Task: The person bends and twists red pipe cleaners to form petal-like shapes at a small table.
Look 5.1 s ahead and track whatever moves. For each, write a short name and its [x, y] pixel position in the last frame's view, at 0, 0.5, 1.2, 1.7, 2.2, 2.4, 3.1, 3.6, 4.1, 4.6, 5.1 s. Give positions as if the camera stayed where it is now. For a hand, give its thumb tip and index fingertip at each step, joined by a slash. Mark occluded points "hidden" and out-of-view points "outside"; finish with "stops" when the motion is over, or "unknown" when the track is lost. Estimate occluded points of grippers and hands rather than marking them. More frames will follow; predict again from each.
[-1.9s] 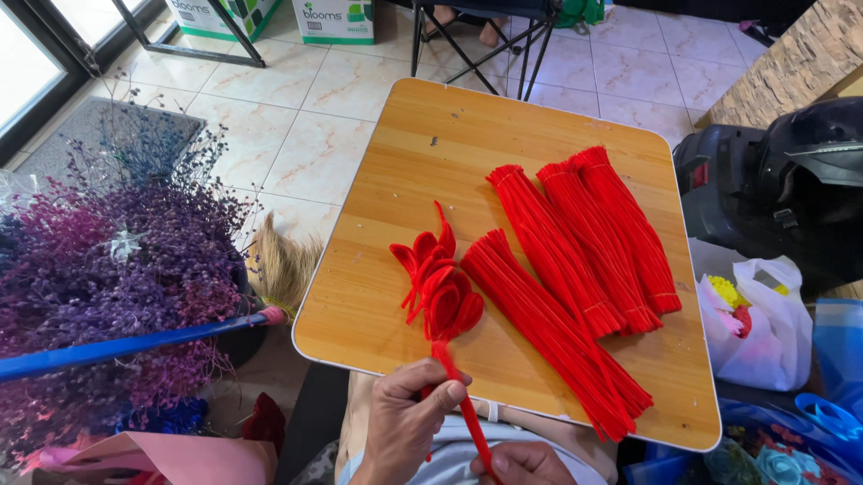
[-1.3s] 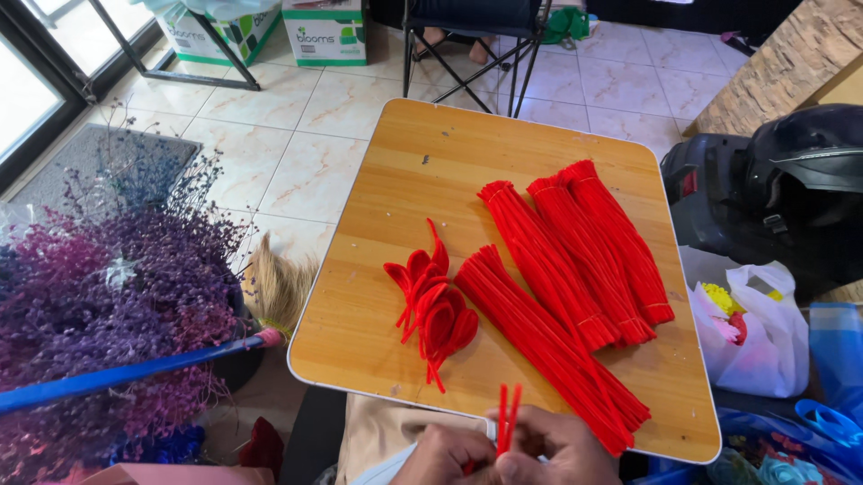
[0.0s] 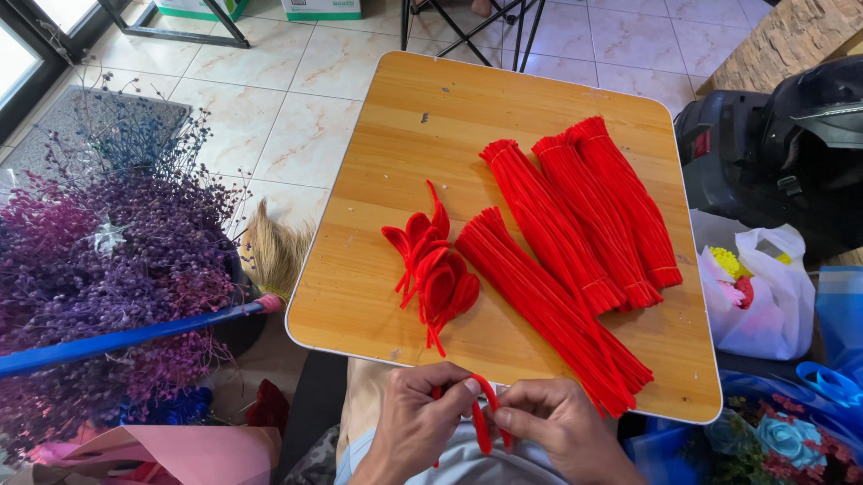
folded red pipe cleaner petal: [483, 404] [473, 396] [485, 399] [484, 395] [494, 402] [485, 395] [469, 395] [461, 379] [482, 405] [481, 424] [484, 442]
long red pipe cleaner: hidden hidden hidden hidden hidden hidden hidden [614, 373] [493, 401] [458, 354] [509, 382]
left hand: [476, 384]/[484, 395] [468, 369]/[474, 381] [439, 343]/[472, 332] [455, 371]/[483, 347] [483, 378]/[478, 357] [478, 379]/[485, 364] [463, 376]/[464, 366] [452, 355]/[453, 340] [472, 373]/[469, 354] [478, 384]/[489, 386] [503, 405]/[505, 426]
right hand: [493, 417]/[492, 423] [476, 408]/[464, 410] [497, 423]/[471, 396] [503, 416]/[484, 415] [519, 416]/[506, 413] [496, 411]/[481, 392] [592, 326]/[598, 305] [606, 311]/[597, 307] [489, 410]/[491, 414] [508, 414]/[507, 408] [548, 389]/[518, 397]

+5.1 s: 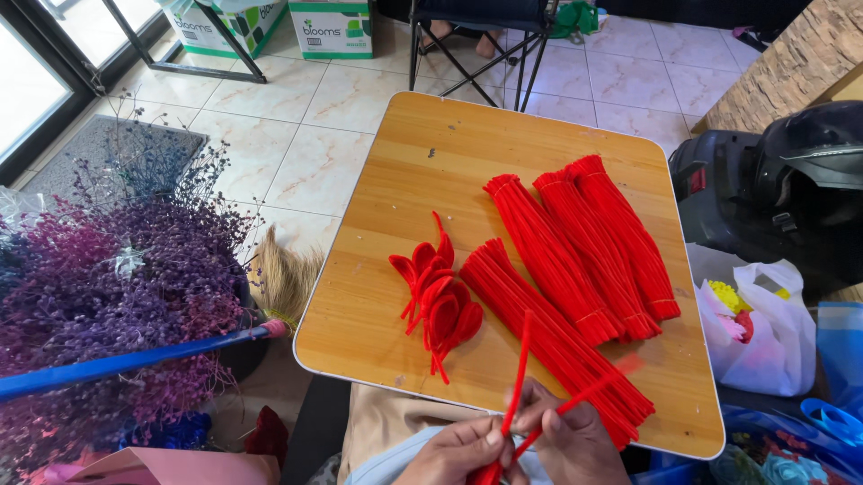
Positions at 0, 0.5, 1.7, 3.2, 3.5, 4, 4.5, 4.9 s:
folded red pipe cleaner petal: [488, 472] [505, 460] hidden [479, 445] [470, 426] [455, 433] [451, 413] [478, 442]
long red pipe cleaner: [512, 411] [526, 429] [550, 465] [488, 409] [449, 374] [439, 370] [426, 369] [470, 390]
left hand: [506, 434]/[509, 456] [523, 469]/[542, 480] unknown
right hand: [551, 418]/[521, 426] [563, 411]/[536, 428] [546, 484]/[515, 463] [513, 406]/[513, 398] [532, 433]/[534, 441] [498, 460]/outside [512, 449]/[521, 459] [556, 422]/[545, 408]

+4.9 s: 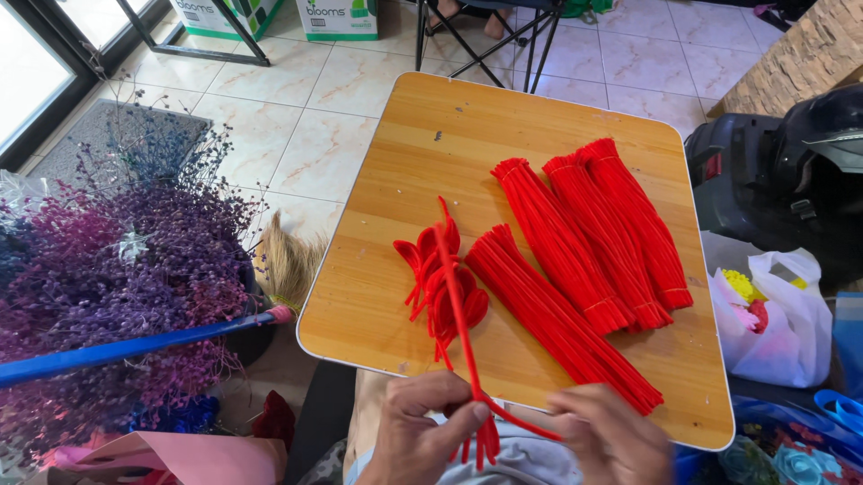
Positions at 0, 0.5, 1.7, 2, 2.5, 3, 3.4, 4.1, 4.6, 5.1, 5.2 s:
folded red pipe cleaner petal: [483, 436] [485, 460] [499, 436] [505, 434] [510, 447] [512, 437] [515, 443] [508, 430] [507, 430] [515, 440] [517, 442]
long red pipe cleaner: [475, 384] [481, 399] [482, 363] [475, 363] [469, 368] [476, 348] [472, 349] [448, 351] hidden hidden hidden
left hand: [486, 404]/[480, 409] [488, 445]/[464, 450] [493, 430]/[492, 412] [483, 427]/[489, 420] [481, 435]/[494, 436] [506, 416]/[497, 424] [507, 424]/[500, 432] [502, 407]/[496, 423] [482, 395]/[485, 387] [510, 448]/[510, 438] [517, 447]/[516, 435]
right hand: [563, 418]/[552, 403] [523, 441]/[526, 446] [494, 435]/[484, 449] [491, 439]/[485, 427] [499, 458]/[492, 474] [505, 454]/[484, 460] [497, 469]/outside [502, 447]/[512, 482] [502, 449]/[529, 484] [509, 459]/outside [506, 455]/[509, 460]

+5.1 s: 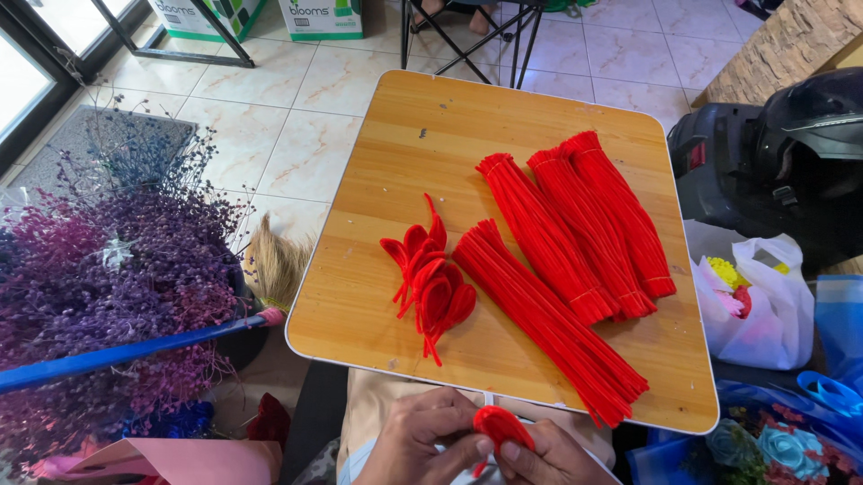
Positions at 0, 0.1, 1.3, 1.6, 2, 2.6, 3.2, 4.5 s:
folded red pipe cleaner petal: [502, 428] [503, 430] [475, 439] [491, 443] [490, 455] [484, 447] [466, 436] [484, 431]
left hand: [494, 435]/[496, 426] [501, 434]/[501, 423] [468, 421]/[469, 437] [462, 459]/[454, 463] [480, 454]/[467, 465] [489, 441]/[465, 457] [487, 438]/[460, 456] [482, 434]/[467, 455]
right hand: [497, 447]/[517, 480] [494, 443]/[498, 448] [483, 444]/[522, 464] [478, 460]/[509, 468] [500, 471]/[491, 437] [496, 451]/[485, 432] [494, 454]/[486, 433] [499, 428]/[493, 419]

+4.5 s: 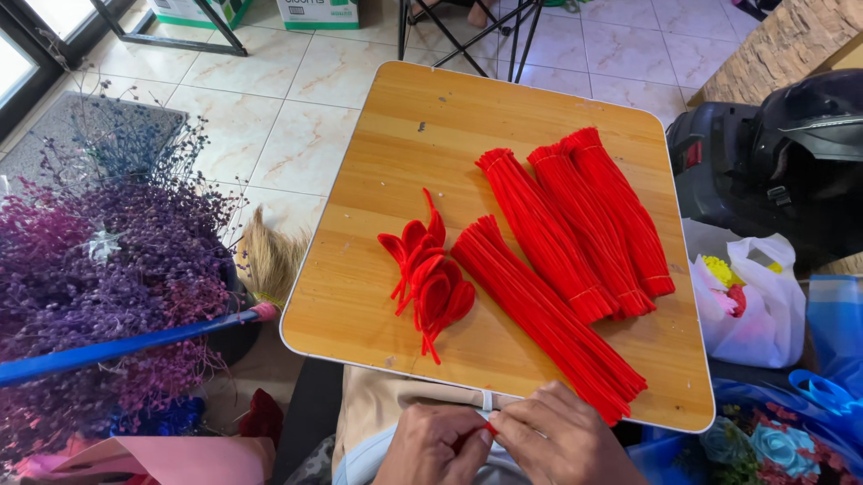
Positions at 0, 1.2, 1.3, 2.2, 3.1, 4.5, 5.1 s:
folded red pipe cleaner petal: [485, 430] [522, 472] [502, 437] [483, 424] [489, 417] [475, 451] [469, 406]
left hand: [483, 433]/[467, 454] [517, 471]/[484, 477] [495, 447]/[481, 453] [477, 425]/[475, 424] [478, 427]/[485, 412] [480, 456]/[462, 477] [472, 402]/[471, 381]
right hand: [501, 427]/[495, 417] [499, 402]/[498, 410] [490, 415]/[495, 423] [489, 456]/[493, 453] [493, 430]/[500, 425] [489, 450]/[494, 444] [481, 429]/[462, 422]

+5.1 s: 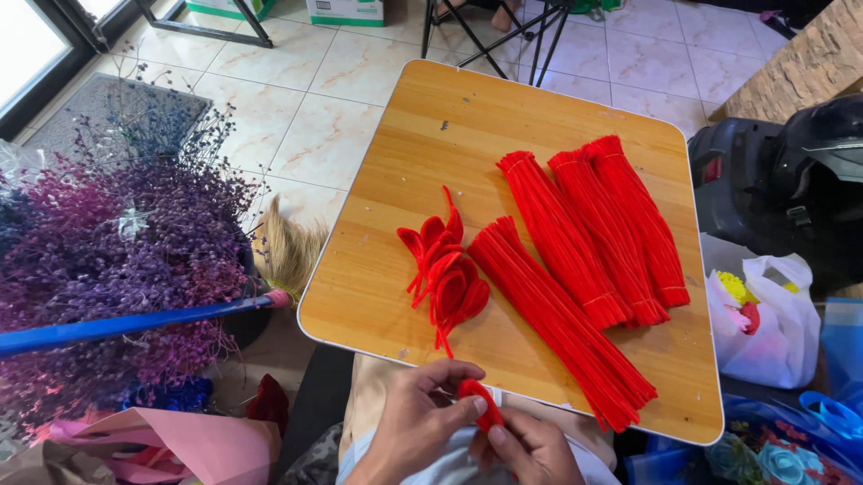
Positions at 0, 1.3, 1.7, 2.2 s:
folded red pipe cleaner petal: [480, 404] [494, 406] [492, 406] [499, 416]
left hand: [484, 400]/[484, 379] [479, 418]/[502, 415] [483, 421]/[493, 424] [505, 418]/[485, 443]
right hand: [492, 427]/[471, 419] [499, 424]/[495, 429] [495, 415]/[501, 431] [521, 409]/[512, 381]

